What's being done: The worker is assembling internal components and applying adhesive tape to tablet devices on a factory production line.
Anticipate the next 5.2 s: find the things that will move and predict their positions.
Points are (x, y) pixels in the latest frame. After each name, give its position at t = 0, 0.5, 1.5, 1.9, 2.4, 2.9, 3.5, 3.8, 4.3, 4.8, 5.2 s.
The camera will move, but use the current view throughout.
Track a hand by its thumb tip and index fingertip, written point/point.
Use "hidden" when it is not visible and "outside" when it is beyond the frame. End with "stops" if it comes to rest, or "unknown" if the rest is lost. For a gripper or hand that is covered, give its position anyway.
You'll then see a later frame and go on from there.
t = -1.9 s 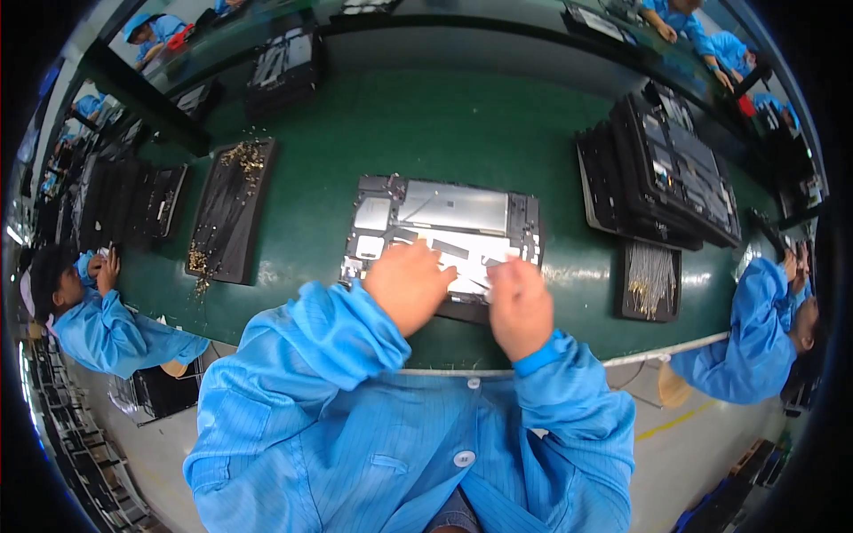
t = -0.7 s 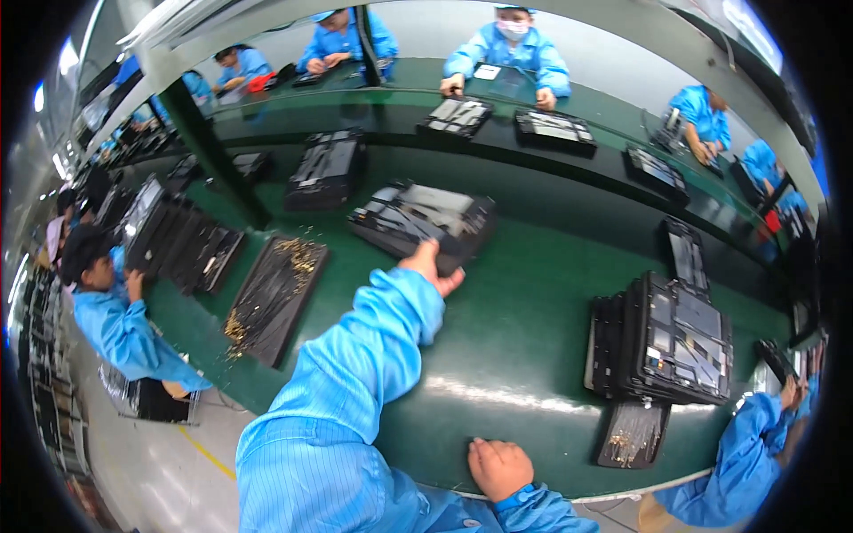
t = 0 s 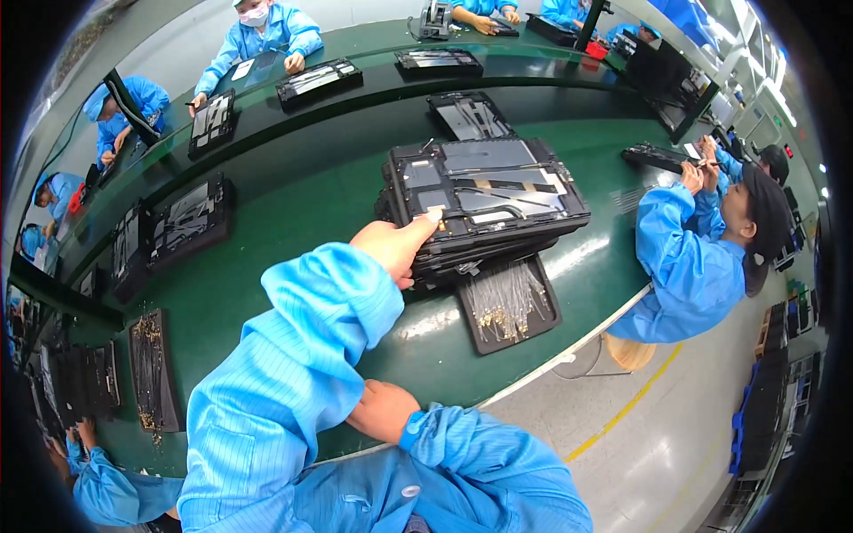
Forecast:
open tablet chassis on black foam tray: (486, 187) (501, 176) (298, 352) stops
small white pen-like tool: hidden hidden hidden hidden hidden hidden hidden (310, 447) (281, 394) (281, 398) (271, 398)
thin black cable with gold tips: hidden hidden hidden hidden (158, 367) (171, 380) (254, 429) (220, 437) (221, 426) stops
left hand: (437, 216)/(424, 249) (450, 188)/(453, 194) (173, 370)/(169, 370) (158, 364)/(158, 368) (159, 366)/(160, 370) (174, 386)/(169, 382) (246, 435)/(244, 424) (270, 429)/(267, 421) (271, 411)/(268, 403) (274, 413)/(271, 405) (262, 411)/(260, 403)
right hand: (348, 412)/(348, 401) (350, 412)/(351, 403) (290, 453)/(291, 443) (283, 434)/(290, 426) (283, 436)/(289, 425) (286, 402)/(295, 396) (259, 431)/(268, 433) (279, 420)/(289, 428) (282, 376)/(290, 362) (282, 383)/(288, 377) (252, 399)/(263, 397)

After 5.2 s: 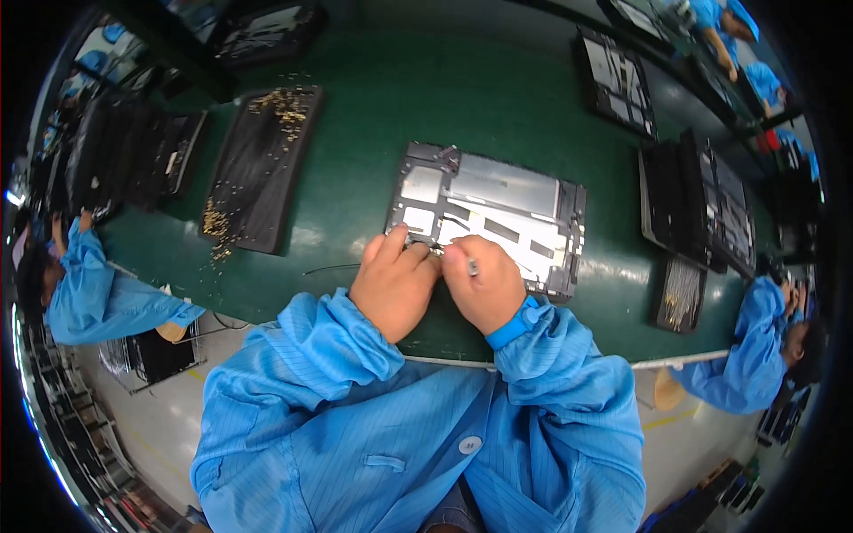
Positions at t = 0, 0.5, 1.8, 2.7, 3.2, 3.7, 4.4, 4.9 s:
small white pen-like tool: (472, 266) (488, 261) (460, 221) hidden hidden (539, 380) hidden hidden
thin black cable with gold tips: (349, 266) (367, 230) (440, 274) hidden hidden (434, 276) stops
thin gray cable with gold tips: hidden hidden hidden (670, 312) (702, 343) (493, 367) (479, 284) (501, 305)
left hand: (433, 275)/(435, 263) (392, 233)/(392, 242) (426, 288)/(428, 292) (406, 218)/(417, 280) (410, 267)/(385, 246) (483, 374)/(494, 358) (484, 296)/(493, 283) (496, 311)/(512, 300)
right hand: (446, 256)/(452, 260) (509, 226)/(500, 220) (451, 229)/(449, 218) (676, 317)/(674, 320) (704, 353)/(696, 352) (520, 380)/(508, 376) (682, 314)/(682, 317) (544, 323)/(533, 308)

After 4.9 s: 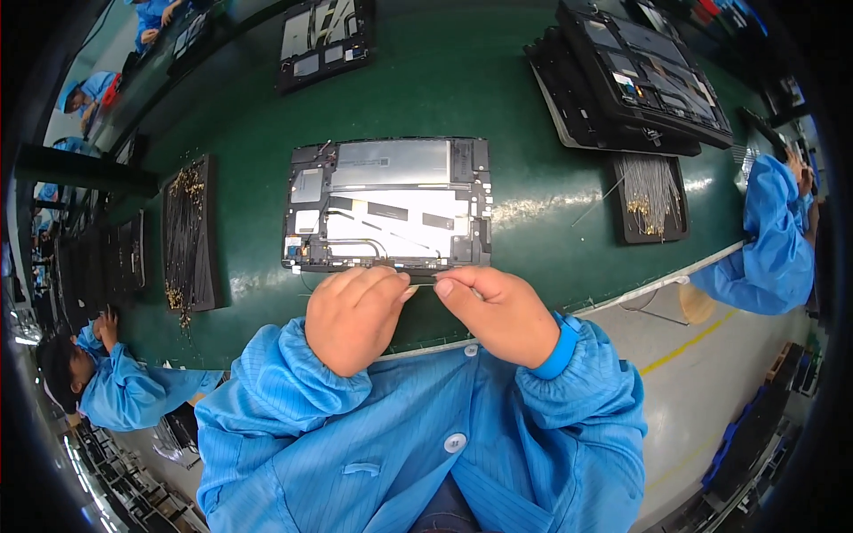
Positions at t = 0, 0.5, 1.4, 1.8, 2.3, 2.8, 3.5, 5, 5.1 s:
open tablet chassis on black foam tray: (389, 205) (389, 205) (389, 205) (389, 205) (384, 213) (334, 101) (203, 53) stops
open tablet chassis on black foam tray: (324, 40) (324, 40) (324, 40) (324, 40) (324, 40) (324, 40) (202, 73) (392, 207) (392, 207)
small white pen-like tool: hidden (479, 342) (448, 261) (436, 266) (532, 284) (506, 192) (439, 172) hidden hidden
thin gray cable with gold tips: (421, 284) (381, 277) (286, 262) (319, 225) hidden hidden (163, 100) stops
left hand: (396, 295)/(401, 279) (414, 302)/(420, 287) (410, 275)/(412, 262) (411, 277)/(415, 260) (311, 214)/(307, 220) (264, 142)/(279, 151) (204, 115)/(225, 134) (194, 238)/(191, 244) (196, 235)/(197, 243)
right hand: (447, 291)/(444, 278) (442, 289)/(434, 294) (469, 249)/(471, 230) (414, 250)/(424, 249) (521, 228)/(518, 220) (482, 116)/(470, 133) (421, 122)/(430, 122) (358, 327)/(359, 311) (356, 325)/(360, 309)

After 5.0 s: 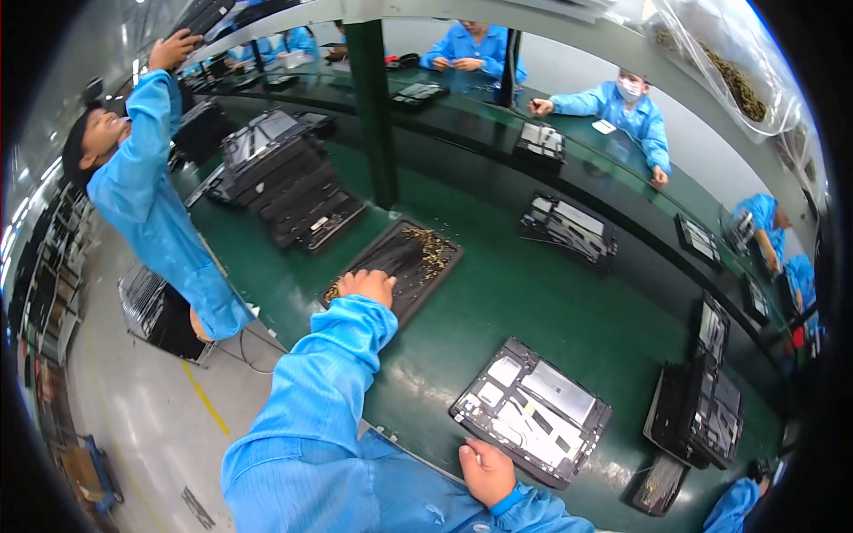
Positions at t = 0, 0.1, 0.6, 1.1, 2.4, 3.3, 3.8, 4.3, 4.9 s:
small white pen-like tool: hidden hidden hidden hidden (538, 429) (536, 421) (535, 417) (527, 424) (542, 471)
thin black cable with gold tips: hidden hidden (423, 281) (484, 424) (441, 391) (441, 384) (469, 394) (480, 416) hidden
left hand: (392, 278)/(380, 274) (392, 275)/(381, 277) (422, 290)/(413, 293) (457, 412)/(461, 403) (492, 422)/(501, 415) (492, 423)/(495, 414) (463, 410)/(459, 401) (479, 434)/(477, 428) (468, 392)/(465, 412)
right hand: (463, 452)/(467, 442) (465, 450)/(469, 441) (482, 429)/(490, 418) (503, 452)/(495, 448) (561, 423)/(569, 410) (528, 408)/(528, 406) (567, 404)/(562, 394) (544, 392)/(539, 384) (622, 448)/(622, 444)

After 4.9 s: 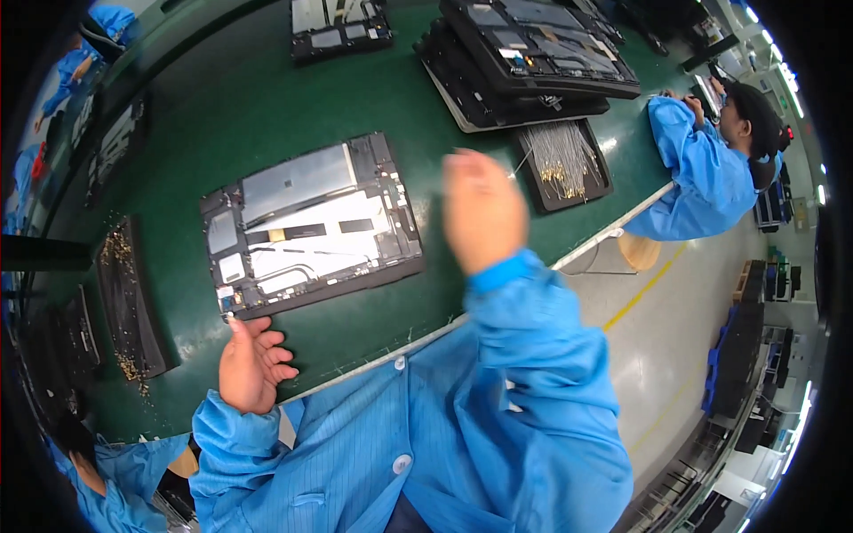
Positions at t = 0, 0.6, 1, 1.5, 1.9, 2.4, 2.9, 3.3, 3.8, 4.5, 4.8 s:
open tablet chassis on black foam tray: (311, 224) (311, 224) (311, 224) (311, 224) (311, 224) (311, 224) (311, 224) (311, 224) (312, 237) (120, 159) (99, 161)
small white pen-like tool: (376, 304) (455, 331) (428, 354) (425, 351) (427, 334) (392, 257) (378, 261) (417, 268) (459, 275) hidden hidden
thin gray cable with gold tips: hidden (392, 358) (374, 369) (375, 363) (374, 331) (260, 320) (260, 316) hidden hidden hidden hidden
left hand: (233, 318)/(269, 323) (343, 377)/(321, 346) (355, 389)/(352, 369) (374, 376)/(369, 350) (369, 337)/(367, 324) (343, 293)/(344, 278) (341, 292)/(344, 279) (342, 293)/(345, 284) (214, 272)/(235, 280) (91, 219)/(103, 208) (114, 165)/(141, 176)
right hand: (452, 177)/(452, 172) (434, 335)/(433, 326) (395, 377)/(386, 350) (386, 354)/(382, 318) (384, 323)/(383, 288) (404, 223)/(413, 193) (394, 246)/(395, 222) (343, 265)/(349, 253) (410, 224)/(408, 250) (303, 233)/(299, 211) (364, 231)/(356, 225)

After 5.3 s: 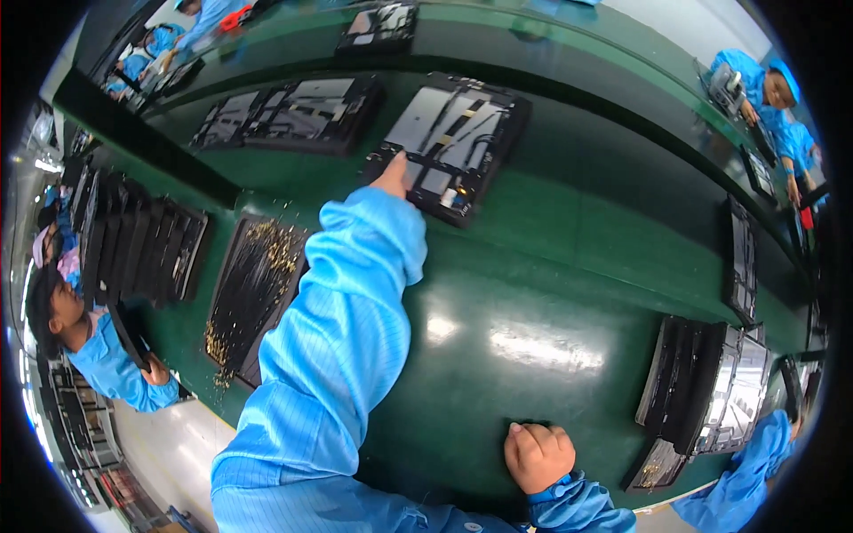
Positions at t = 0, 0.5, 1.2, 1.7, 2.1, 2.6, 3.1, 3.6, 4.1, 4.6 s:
open tablet chassis on black foam tray: (449, 144) (491, 374) (496, 431) stops
small white pen-like tool: hidden hidden hidden hidden hidden (492, 492) (483, 463) (480, 464) (498, 451) hidden
thin black cable with gold tips: hidden hidden (248, 302) (408, 502) (426, 499) (355, 451) (354, 438) (358, 433) hidden hidden
left hand: (391, 152)/(394, 170) (407, 357)/(420, 362) (248, 310)/(245, 304) (389, 501)/(399, 498) (416, 501)/(421, 495) (436, 458)/(443, 455) (437, 449)/(443, 444) (439, 453)/(445, 446) (443, 450)/(447, 443) (447, 444)/(454, 430)
right hand: (513, 434)/(515, 431) (456, 492)/(454, 487) (409, 470)/(417, 460) (419, 514)/(420, 501) (437, 505)/(434, 500) (491, 460)/(489, 448) (507, 459)/(515, 438) (503, 462)/(512, 444) (518, 448)/(518, 433) (488, 444)/(490, 434)

